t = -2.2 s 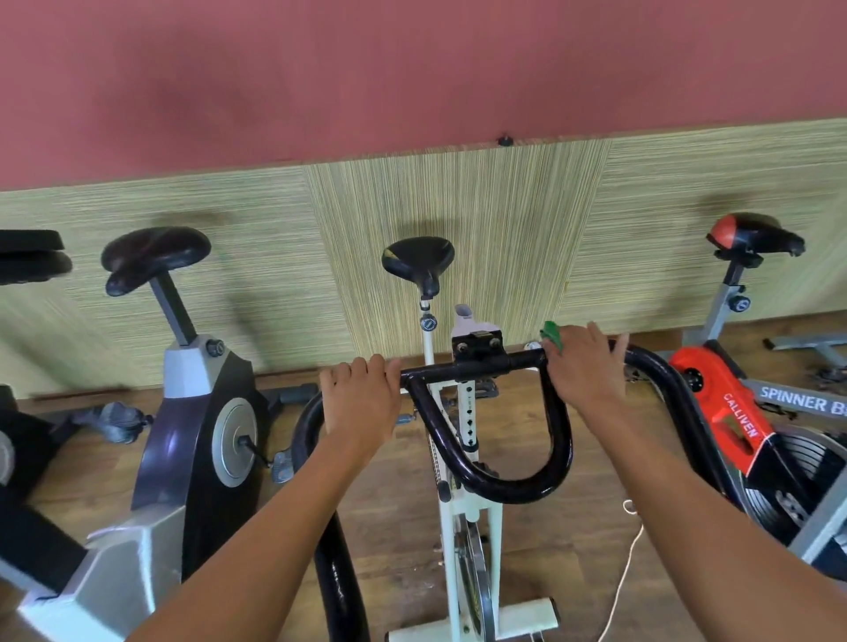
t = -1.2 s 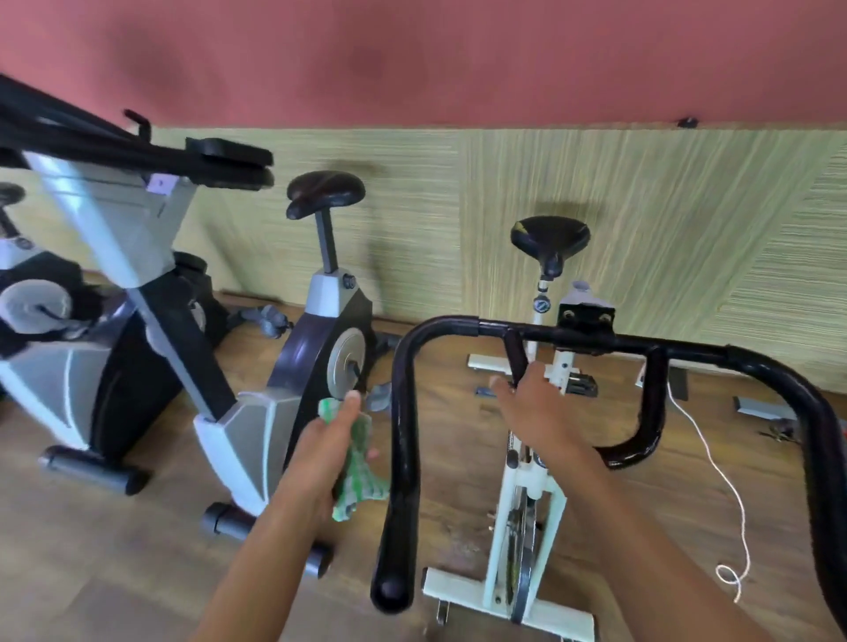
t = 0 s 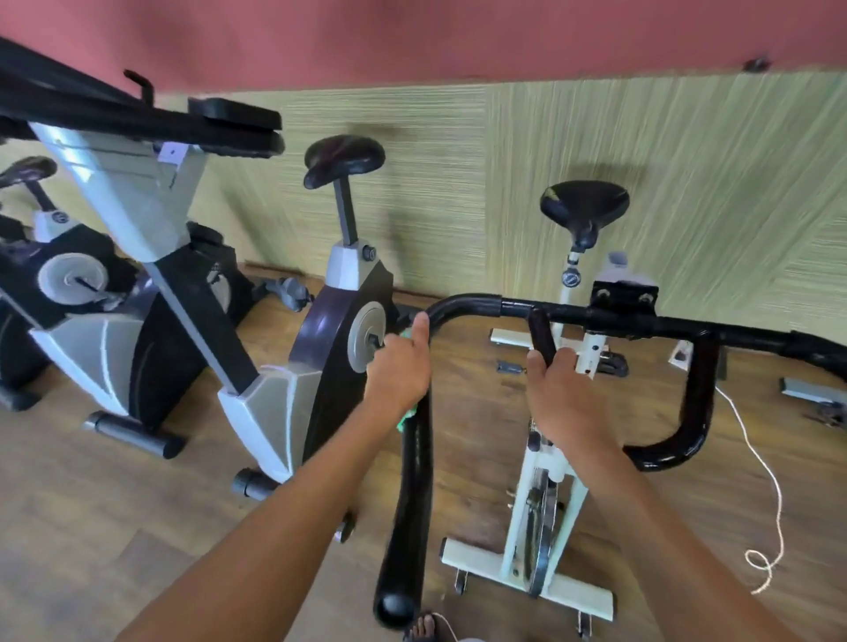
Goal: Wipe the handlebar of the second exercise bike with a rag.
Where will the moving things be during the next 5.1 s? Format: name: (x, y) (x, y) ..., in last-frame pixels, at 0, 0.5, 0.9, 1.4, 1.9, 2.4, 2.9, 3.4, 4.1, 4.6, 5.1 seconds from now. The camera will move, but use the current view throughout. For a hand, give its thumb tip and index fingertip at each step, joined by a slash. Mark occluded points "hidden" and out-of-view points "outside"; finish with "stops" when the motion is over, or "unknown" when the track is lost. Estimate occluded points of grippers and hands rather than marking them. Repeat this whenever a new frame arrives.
green checkered rag: (405, 416) (472, 278) (455, 277) (438, 306) (366, 545) (367, 595) (433, 486) (424, 349) (466, 338) (437, 382) (436, 475)
left hand: (421, 321)/(406, 332) (569, 292)/(529, 309) (537, 311)/(529, 283) (452, 310)/(425, 306) (404, 479)/(399, 458) (419, 476)/(414, 533) (405, 424)/(461, 452) (429, 316)/(442, 316) (416, 319)/(409, 323) (426, 310)/(425, 315) (426, 314)/(428, 315)
right hand: (536, 348)/(551, 369) (541, 346)/(555, 360) (541, 344)/(556, 360) (542, 345)/(555, 365) (543, 347)/(552, 365) (546, 352)/(555, 362) (548, 349)/(559, 364) (475, 328)/(466, 319) (484, 293)/(476, 311) (414, 370)/(414, 401) (410, 460)/(412, 497)

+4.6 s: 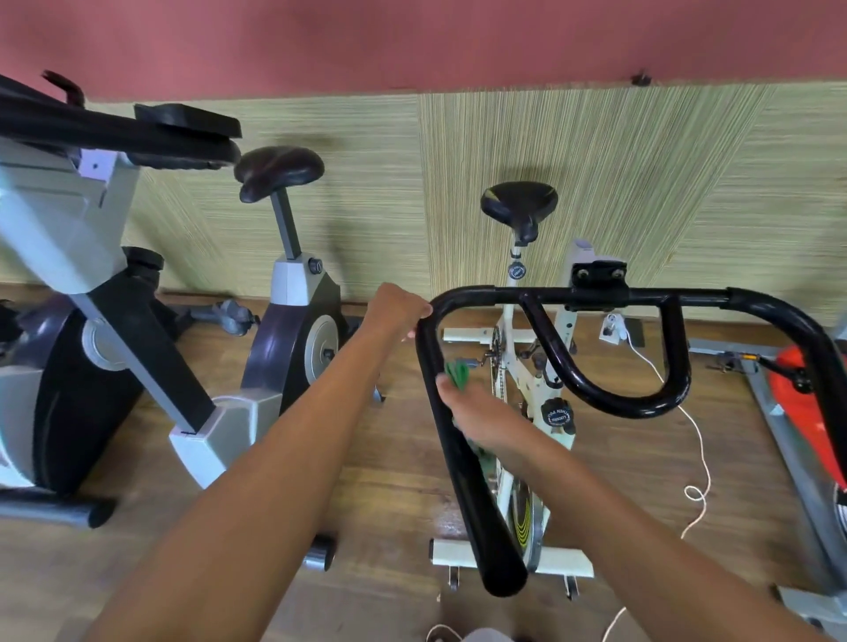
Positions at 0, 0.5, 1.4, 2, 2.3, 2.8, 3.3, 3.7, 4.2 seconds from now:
green checkered rag: (458, 376) (486, 462) (541, 346) (496, 294) (516, 310) (540, 355) (579, 386) (660, 316) (659, 354)
left hand: (425, 310)/(425, 316) (426, 314)/(425, 316) (449, 308)/(438, 289) (456, 287)/(459, 295) (460, 286)/(460, 294) (455, 288)/(458, 294) (500, 283)/(489, 298) stops
right hand: (438, 367)/(435, 400) (462, 452)/(462, 489) (522, 302)/(526, 303) (494, 300)/(490, 267) (517, 316)/(515, 274) (533, 370)/(544, 312) (578, 410)/(574, 376) (653, 319)/(668, 286) (679, 315)/(676, 317)

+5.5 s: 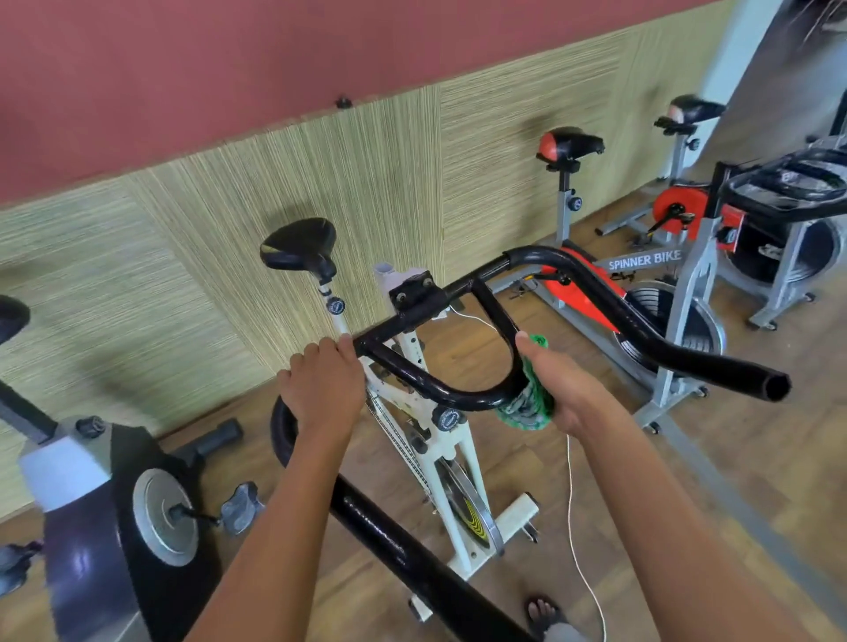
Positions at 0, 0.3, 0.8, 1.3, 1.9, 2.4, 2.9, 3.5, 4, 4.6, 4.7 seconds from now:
green checkered rag: (528, 397) (525, 300) (341, 302) (402, 383) (465, 409) (362, 287) (395, 311) (445, 299) (471, 282) (507, 264) (502, 264)
left hand: (338, 338)/(332, 359) (406, 277)/(392, 277) (329, 279)/(339, 280) (357, 338)/(396, 352) (435, 398)/(453, 401) (381, 285)/(351, 283) (409, 328)/(373, 299) (425, 339)/(435, 300) (457, 316)/(459, 285) (491, 301)/(495, 265) (484, 286)/(490, 258)
right hand: (510, 334)/(502, 368) (509, 284)/(509, 280) (425, 241)/(426, 250) (463, 266)/(481, 285) (459, 266)/(488, 289) (458, 265)/(482, 288) (457, 264)/(483, 286) (458, 265)/(486, 289) (466, 247)/(456, 270) (525, 248)/(516, 260) (524, 248)/(517, 258)

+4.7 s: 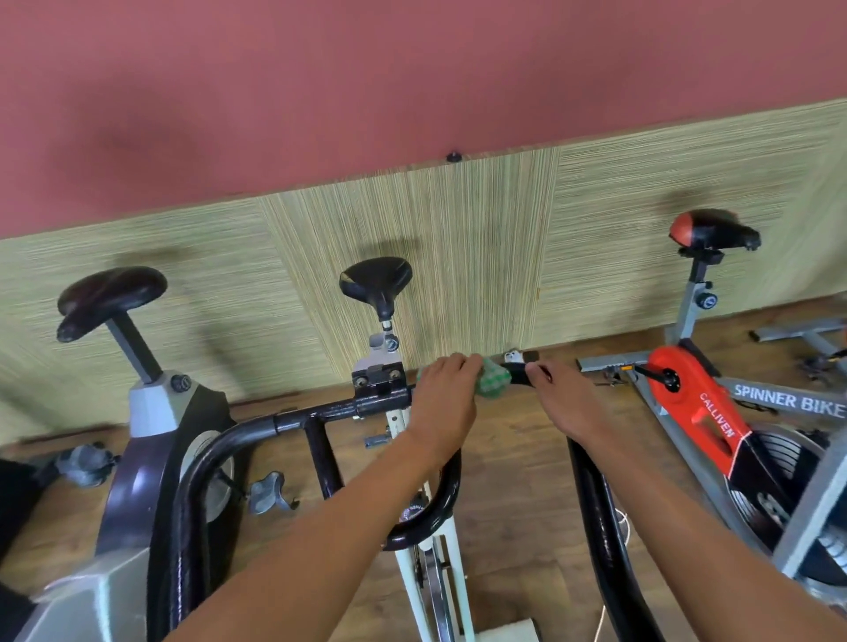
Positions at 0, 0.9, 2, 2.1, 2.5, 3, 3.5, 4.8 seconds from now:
green checkered rag: (490, 377) (494, 352) (626, 512) outside outside (581, 618) (538, 385) (585, 509)
left hand: (459, 395)/(478, 367) (463, 388)/(424, 405) (458, 392)/(454, 430) (462, 393)/(457, 430) (458, 401)/(449, 426) (461, 398)/(455, 432) stops
right hand: (530, 364)/(528, 369) (478, 360)/(477, 335) (598, 496)/(593, 528) (618, 553)/(617, 597) (634, 589)/(636, 623) (593, 601)/(587, 552) (536, 394)/(543, 358) (596, 544)/(613, 496)

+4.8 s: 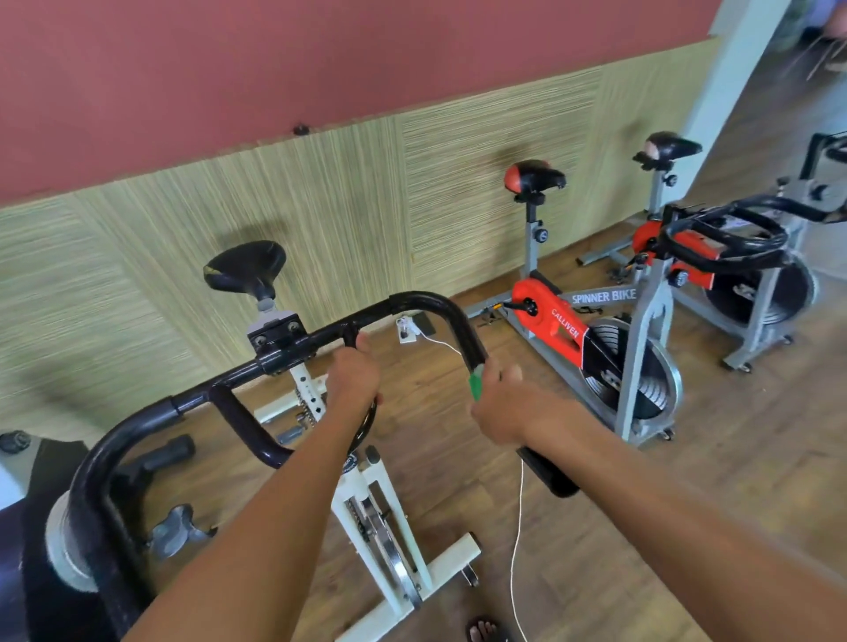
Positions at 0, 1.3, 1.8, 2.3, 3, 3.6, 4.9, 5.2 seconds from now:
green checkered rag: (478, 384) (465, 435) (493, 450) (496, 474) (461, 377) (398, 312) (538, 481) (491, 422)
left hand: (358, 332)/(362, 369) (468, 380)/(465, 399) (505, 385)/(504, 429) (505, 390)/(498, 442) (451, 313)/(468, 346) (391, 288)/(405, 315) (505, 428)/(568, 436) (459, 379)/(523, 390)
right hand: (490, 402)/(496, 369) (458, 284)/(460, 324) (439, 303)/(442, 290) (444, 290)/(443, 306) (444, 282)/(441, 309) (447, 295)/(439, 300) stops

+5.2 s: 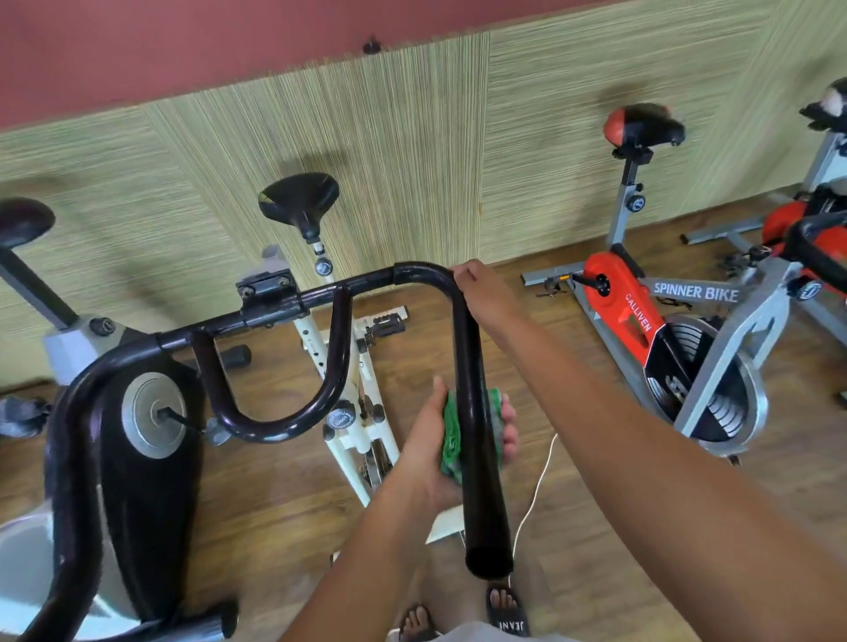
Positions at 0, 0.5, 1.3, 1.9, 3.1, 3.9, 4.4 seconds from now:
green checkered rag: (463, 432) (420, 296) (448, 354) (335, 267) (331, 300) (208, 363) (169, 309)
left hand: (443, 374)/(510, 406) (395, 277)/(422, 254) (427, 292)/(481, 331) (325, 225)/(340, 219) (152, 326)/(149, 335) (88, 363)/(108, 368) (84, 367)/(101, 371)
right hand: (460, 270)/(447, 279) (454, 267)/(470, 245) (461, 264)/(470, 255) (315, 207)/(289, 230) (326, 313)/(338, 280) (193, 376)/(214, 337) (173, 331)/(162, 288)

